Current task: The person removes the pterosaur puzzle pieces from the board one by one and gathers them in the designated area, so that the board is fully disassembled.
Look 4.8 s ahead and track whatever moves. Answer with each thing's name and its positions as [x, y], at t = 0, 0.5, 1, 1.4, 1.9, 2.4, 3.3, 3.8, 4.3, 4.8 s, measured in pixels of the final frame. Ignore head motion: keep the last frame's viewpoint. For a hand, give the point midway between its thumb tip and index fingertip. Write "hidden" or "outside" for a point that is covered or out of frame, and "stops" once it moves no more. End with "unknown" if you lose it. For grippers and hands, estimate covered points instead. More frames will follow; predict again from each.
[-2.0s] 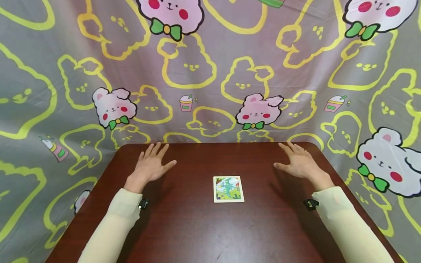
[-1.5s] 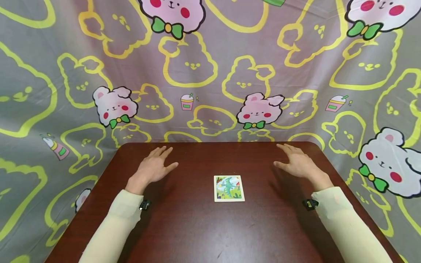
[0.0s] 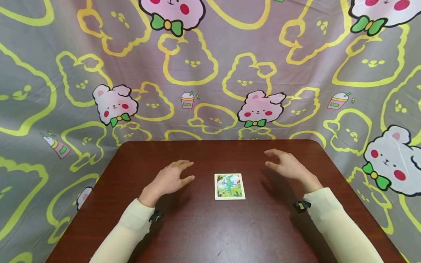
left hand: [193, 171] [200, 175] [206, 181] [210, 185] [215, 191] [219, 194] [223, 200] stops
right hand: [266, 158] [259, 160] [253, 161] [248, 164] [240, 167] [234, 169] [225, 174] [223, 175] stops

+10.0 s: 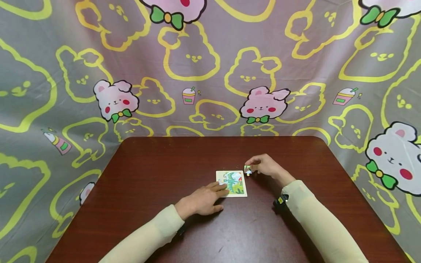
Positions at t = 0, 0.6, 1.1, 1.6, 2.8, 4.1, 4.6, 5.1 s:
right hand: [248, 167] [254, 169] [251, 167] [241, 168] [232, 173] stops

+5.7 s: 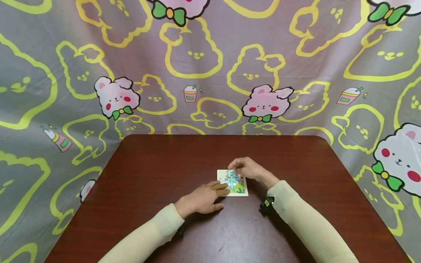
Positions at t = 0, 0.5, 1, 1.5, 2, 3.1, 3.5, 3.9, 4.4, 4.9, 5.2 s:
teal and white edge puzzle piece: [232, 174] [231, 173] [231, 174] [231, 174] [232, 173] [253, 170] [261, 169] [266, 170] [266, 172] [266, 172] hidden
right hand: [232, 171] [232, 170] [233, 172] [232, 171] [233, 169] [255, 166] [263, 166] [267, 167] [267, 167] [257, 166] [252, 168]

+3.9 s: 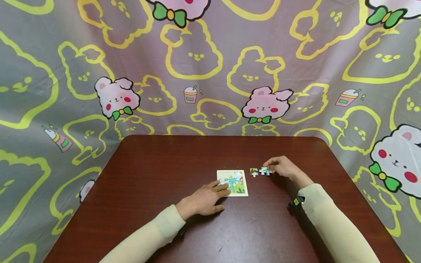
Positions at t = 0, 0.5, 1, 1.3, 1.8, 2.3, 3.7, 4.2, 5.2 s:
right hand: [266, 168] [266, 168] [257, 167] [251, 168] [242, 171] [239, 172] stops

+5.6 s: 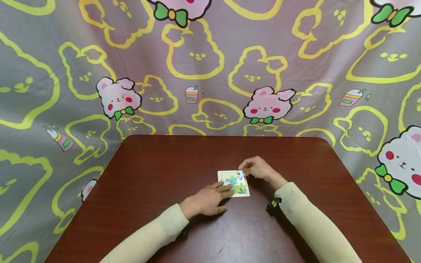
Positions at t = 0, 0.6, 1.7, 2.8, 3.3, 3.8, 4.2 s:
pale blue and red corner puzzle piece: [241, 174] [248, 172] [270, 168] [281, 173] [280, 174] [280, 174] hidden
right hand: [241, 171] [248, 168] [271, 165] [282, 169] [279, 167] [266, 167] [255, 168]

